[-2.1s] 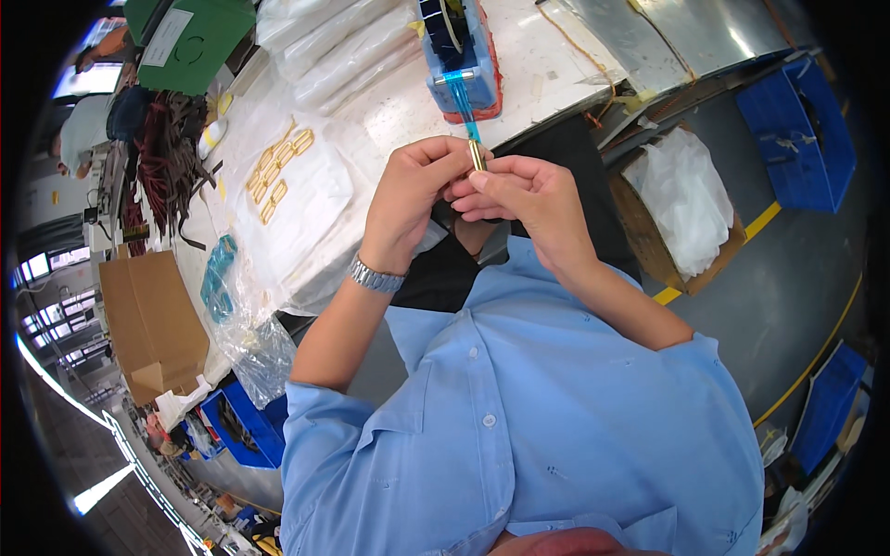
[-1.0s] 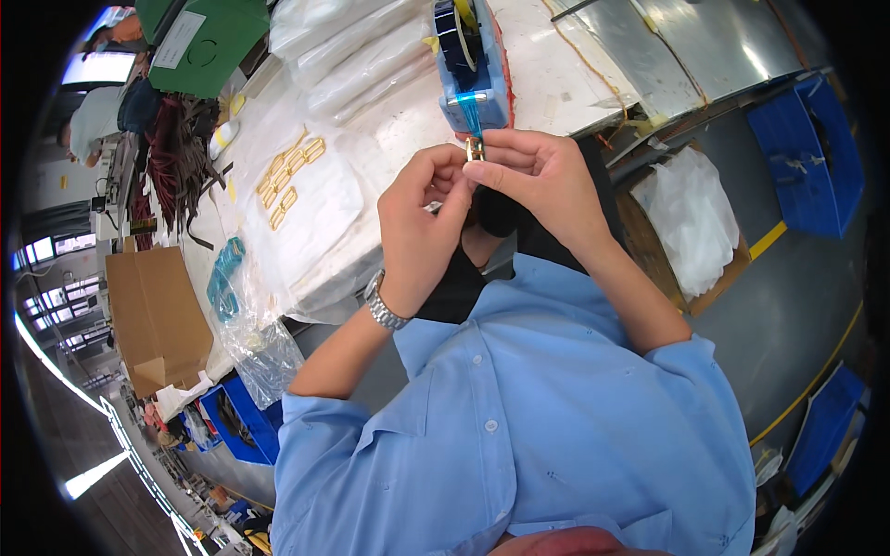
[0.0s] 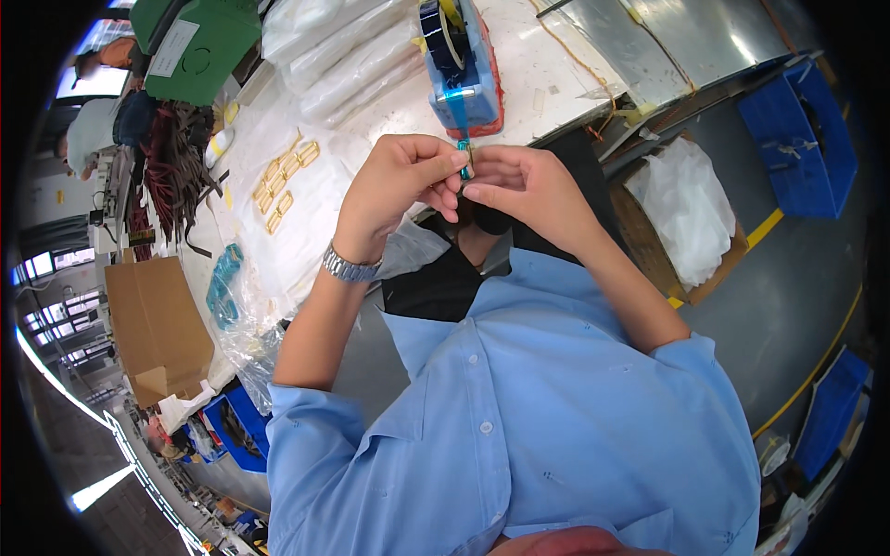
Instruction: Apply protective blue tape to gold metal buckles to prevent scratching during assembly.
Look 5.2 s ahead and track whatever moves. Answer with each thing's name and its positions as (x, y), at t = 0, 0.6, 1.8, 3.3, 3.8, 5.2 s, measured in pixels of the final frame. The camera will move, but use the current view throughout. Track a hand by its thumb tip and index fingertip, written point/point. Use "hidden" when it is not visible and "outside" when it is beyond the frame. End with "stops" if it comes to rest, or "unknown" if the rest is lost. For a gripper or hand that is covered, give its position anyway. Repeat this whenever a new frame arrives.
gold metal buckle: (466, 161) (463, 137) (457, 132) (455, 213) (398, 138) (393, 143)
strip of blue tape: (460, 120) (458, 107) (458, 104) (457, 91) (457, 91) (478, 149)
left hand: (463, 152)/(464, 171) (450, 129)/(446, 147) (451, 115)/(461, 117) (443, 208)/(444, 200) (392, 123)/(389, 120) (345, 90)/(350, 52)
right hand: (472, 186)/(467, 167) (458, 159)/(457, 134) (464, 129)/(454, 136) (468, 188)/(441, 219) (504, 162)/(484, 158) (488, 190)/(484, 196)

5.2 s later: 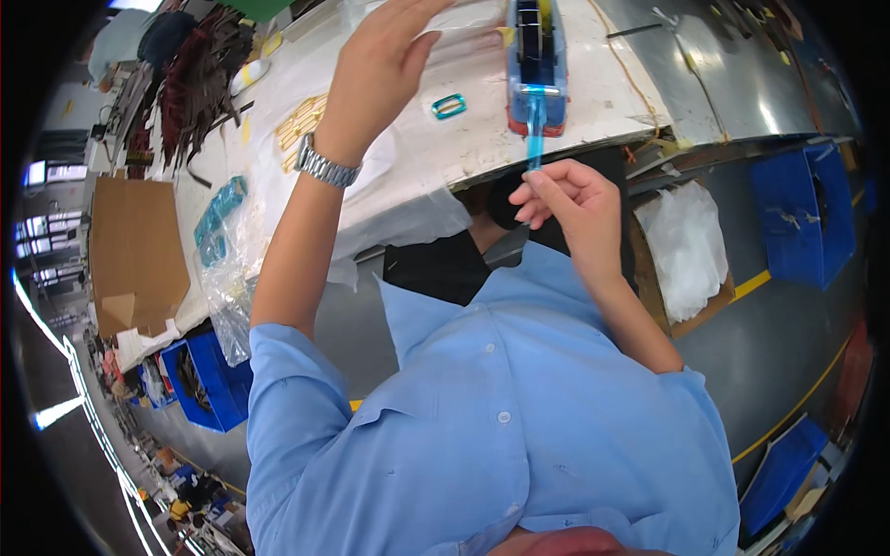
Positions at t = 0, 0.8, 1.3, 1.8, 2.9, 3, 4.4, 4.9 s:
gold metal buckle: hidden hidden (428, 147) (522, 164) (537, 162) (536, 162) (536, 138) (541, 127)
strip of blue tape: (535, 135) (512, 141) (518, 130) (535, 137) (535, 120) (535, 120) (531, 107) (539, 102)
left hand: (425, 41)/(443, 7) (294, 151)/(292, 152) (395, 139)/(401, 141) (505, 150)/(509, 157) (528, 152)/(531, 159) (528, 152)/(530, 159) (529, 140)/(529, 147) (527, 147)/(531, 140)
right hand: (536, 175)/(527, 181) (521, 180)/(506, 182) (518, 173)/(510, 174) (542, 182)/(525, 169) (533, 183)/(520, 167) (532, 182)/(519, 167) (528, 161)/(529, 125) (533, 145)/(534, 120)

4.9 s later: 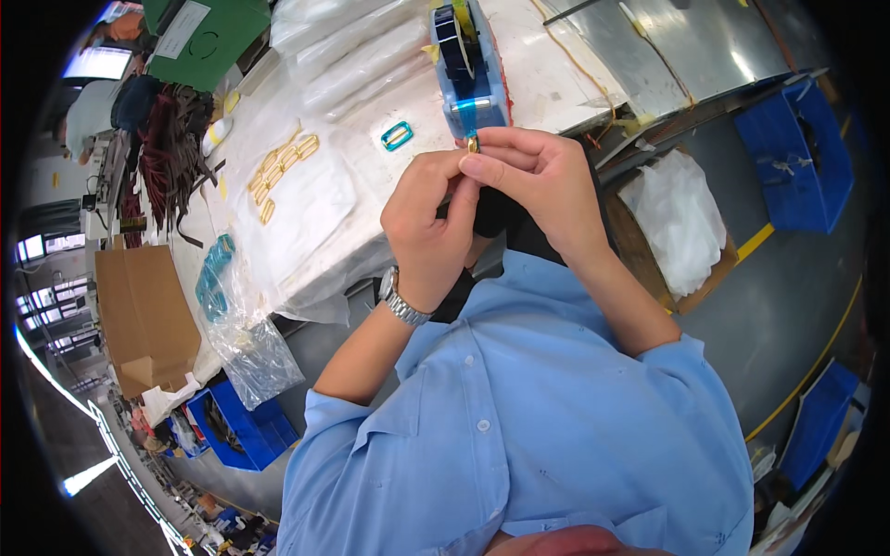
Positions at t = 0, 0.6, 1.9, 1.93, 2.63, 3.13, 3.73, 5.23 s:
gold metal buckle: (471, 146) (481, 158) (467, 145) (468, 145) (471, 140) (470, 133) (471, 131) (412, 163)
strip of blue tape: (469, 118) (475, 126) (465, 117) (466, 117) (469, 116) (469, 112) (469, 110) (472, 101)
left hand: (468, 167)/(469, 159) (479, 167)/(484, 174) (448, 125)/(453, 148) (447, 124)/(453, 146) (461, 170)/(459, 138) (473, 154)/(471, 123) (468, 147)/(465, 123) (417, 185)/(403, 159)
right hand: (470, 164)/(472, 136) (488, 179)/(477, 181) (465, 167)/(462, 133) (465, 166)/(463, 133) (471, 159)/(463, 136) (467, 145)/(465, 137) (466, 140)/(461, 137) (467, 178)/(453, 166)

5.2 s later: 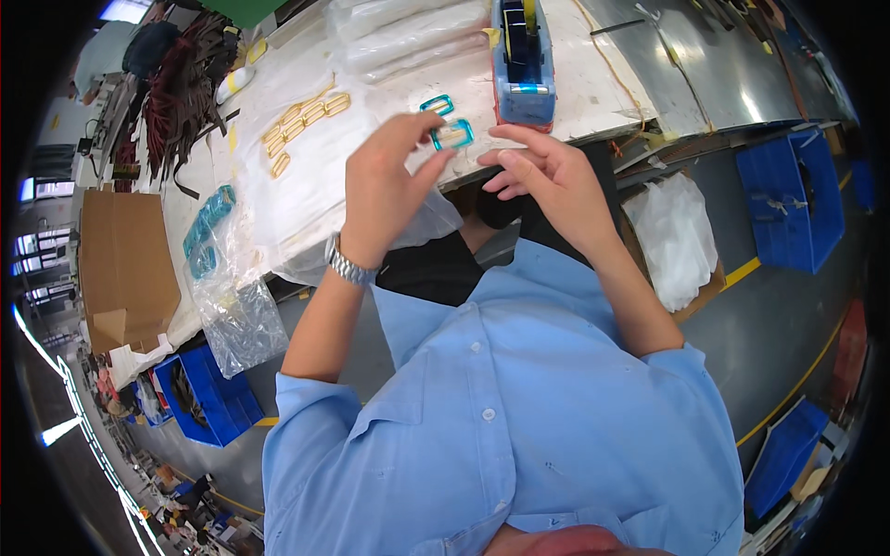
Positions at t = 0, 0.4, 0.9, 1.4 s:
gold metal buckle: (451, 135) (432, 103) hidden hidden
left hand: (451, 157)/(443, 129) (430, 115)/(423, 92) (494, 49)/(519, 28) (492, 45)/(524, 22)
right hand: (507, 157)/(490, 145) (588, 87)/(570, 82) (516, 76)/(521, 87) (526, 67)/(522, 78)

